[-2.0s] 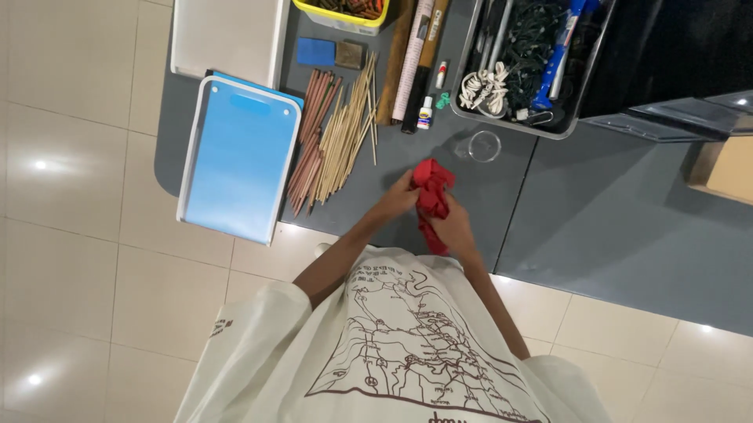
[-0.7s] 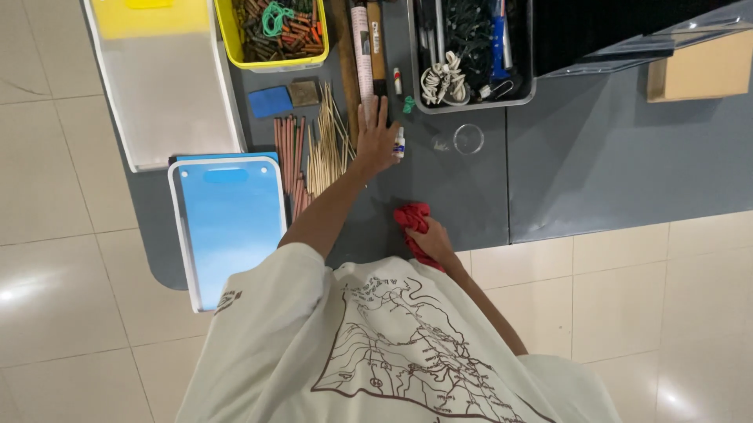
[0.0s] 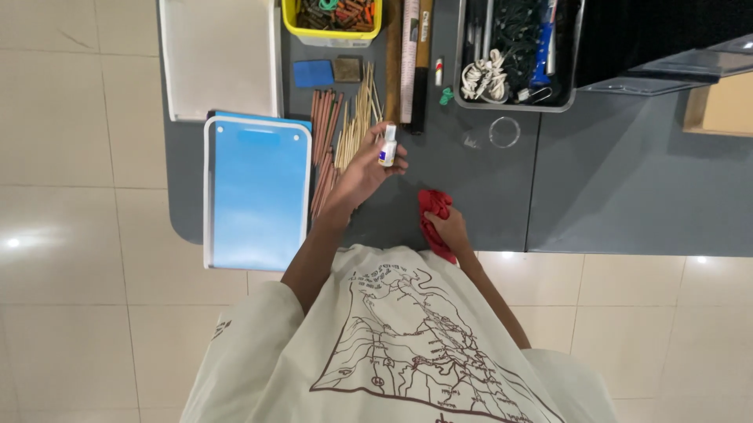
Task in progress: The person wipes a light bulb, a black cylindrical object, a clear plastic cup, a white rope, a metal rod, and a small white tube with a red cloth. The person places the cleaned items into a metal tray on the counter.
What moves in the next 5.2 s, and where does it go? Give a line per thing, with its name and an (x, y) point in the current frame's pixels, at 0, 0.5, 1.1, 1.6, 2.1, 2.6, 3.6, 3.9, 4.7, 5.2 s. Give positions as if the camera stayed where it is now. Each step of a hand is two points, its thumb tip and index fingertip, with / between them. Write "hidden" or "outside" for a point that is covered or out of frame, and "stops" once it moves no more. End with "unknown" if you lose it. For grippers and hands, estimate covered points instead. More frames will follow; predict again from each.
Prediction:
red cloth: (434, 219) (431, 199) (410, 185) (419, 175) (438, 170) (471, 137) (434, 167) (502, 134) (450, 187) (447, 192)
small white bottle with blue label: (387, 147) (372, 157) (402, 158) (415, 163) (430, 168) (408, 143) (418, 193) (420, 176) (413, 150) (455, 134)
left hand: (380, 140)/(390, 126) (364, 140)/(385, 151) (393, 154)/(406, 150) (407, 168)/(406, 141) (425, 188)/(432, 175) (405, 168)/(404, 155) (426, 208)/(434, 186) (425, 200)/(417, 177) (423, 158)/(419, 147) (467, 140)/(458, 131)
right hand: (426, 212)/(434, 208) (433, 193)/(432, 198) (400, 182)/(403, 157) (408, 181)/(410, 162) (464, 145)/(445, 149) (503, 161)/(482, 154) (448, 149)/(442, 142) (525, 131)/(519, 116) (446, 198)/(456, 176) (445, 200)/(450, 179)

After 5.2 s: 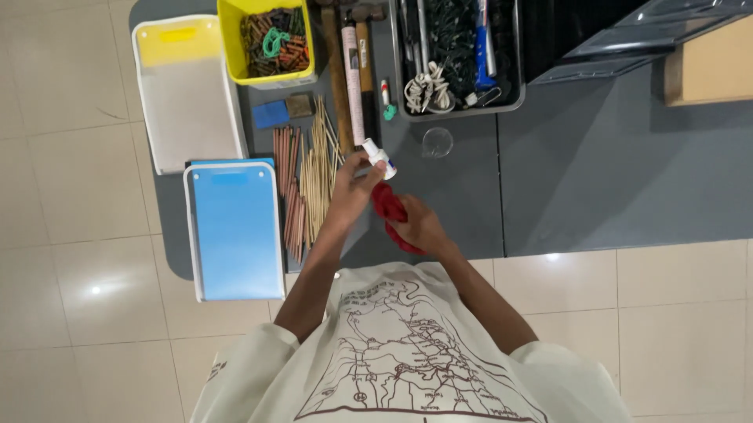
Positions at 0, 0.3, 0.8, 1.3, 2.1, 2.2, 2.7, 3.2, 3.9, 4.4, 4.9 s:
red cloth: (392, 211) (423, 208) (429, 202) (434, 204) (430, 206) (428, 209) (386, 185) (310, 199) (271, 186) (306, 153) (281, 166)
small white bottle with blue label: (379, 159) (386, 121) (417, 63) (417, 53) stops
small white tube with red mark: (385, 93) (385, 93) hidden hidden (390, 100) (379, 112) (333, 154) (306, 176) (292, 184) (282, 190) (291, 197)
left hand: (381, 164)/(378, 156) (393, 121)/(378, 106) (424, 63)/(408, 51) (406, 65)/(411, 55) (392, 98)/(380, 82) (379, 110)/(370, 98) (326, 153)/(326, 134) (303, 189)/(308, 167) (314, 207)/(317, 196) (291, 206)/(273, 186) (291, 213)/(280, 182)
right hand: (390, 220)/(393, 199) (417, 223)/(418, 201) (424, 221)/(424, 198) (427, 223)/(427, 199) (425, 221)/(426, 203) (422, 220)/(424, 203) (384, 196)/(392, 167) (320, 197)/(329, 158) (299, 183)/(302, 173) (351, 147)/(352, 125) (316, 170)/(321, 172)

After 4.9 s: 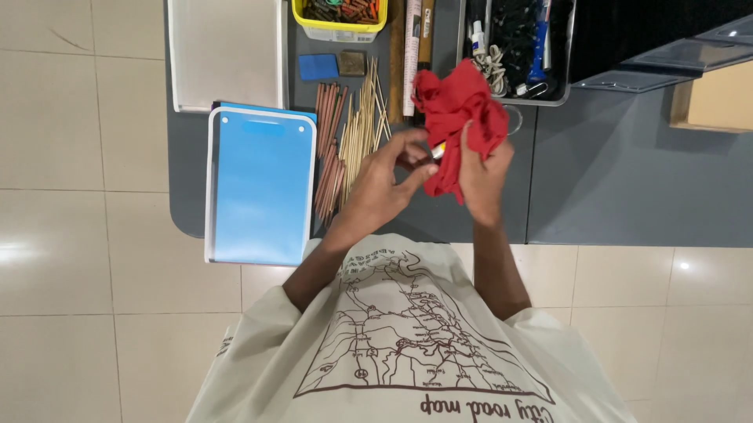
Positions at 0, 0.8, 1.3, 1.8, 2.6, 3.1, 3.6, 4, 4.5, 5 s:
red cloth: (458, 118) (452, 149) (518, 121) (453, 169) (429, 170) (407, 172) stops
small white tube with red mark: (437, 153) (428, 152) (436, 138) (439, 165) (410, 148) (424, 156) (455, 159) (458, 168) (457, 170) (466, 178)
left hand: (434, 169)/(426, 137) (434, 160)/(436, 143) (425, 149)/(426, 133) (437, 154)/(429, 156) (405, 158)/(407, 144) (419, 169)/(423, 151) (451, 172)/(455, 147) (459, 173)/(457, 162) (466, 180)/(467, 165) (470, 184)/(468, 171)
right hand: (462, 130)/(461, 133) (450, 157)/(450, 147) (507, 142)/(519, 127) (447, 166)/(456, 149) (419, 184)/(442, 148) (433, 183)/(436, 143) (472, 167)/(467, 157) (475, 177)/(471, 162) (470, 183)/(471, 171) (484, 178)/(484, 177)

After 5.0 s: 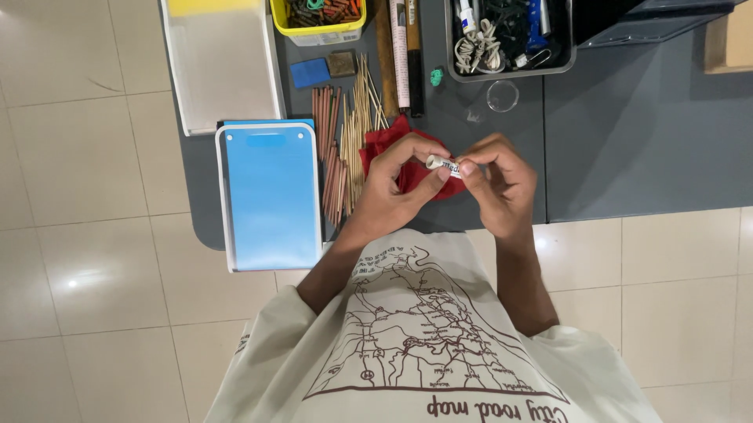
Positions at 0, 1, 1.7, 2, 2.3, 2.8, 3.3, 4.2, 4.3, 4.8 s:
red cloth: (407, 165) (407, 165) (407, 165) (407, 165) (406, 163) (453, 207) (454, 207) (450, 200) (447, 193) (433, 189)
small white tube with red mark: (445, 166) (478, 165) (528, 51) hidden hidden hidden hidden hidden hidden hidden
small green plastic piece: (435, 76) (435, 76) (435, 76) (435, 76) (435, 76) (435, 76) (430, 123) (420, 202) (420, 199) hidden
left hand: (448, 172)/(445, 159) (463, 155)/(455, 166) (486, 137)/(479, 121) (457, 155)/(447, 142) (401, 184)/(379, 157) (424, 166)/(416, 153) (420, 106)/(422, 78) (412, 199)/(406, 198) (411, 197)/(405, 197) (423, 180)/(421, 173)
right hand: (463, 164)/(464, 163) (484, 173)/(487, 158) (540, 54)/(544, 47) (507, 18)/(517, 6) (528, 66)/(523, 65) (439, 207)/(435, 173) (441, 207)/(436, 175) (451, 213)/(444, 195) (452, 187)/(449, 177) (430, 173)/(423, 176)

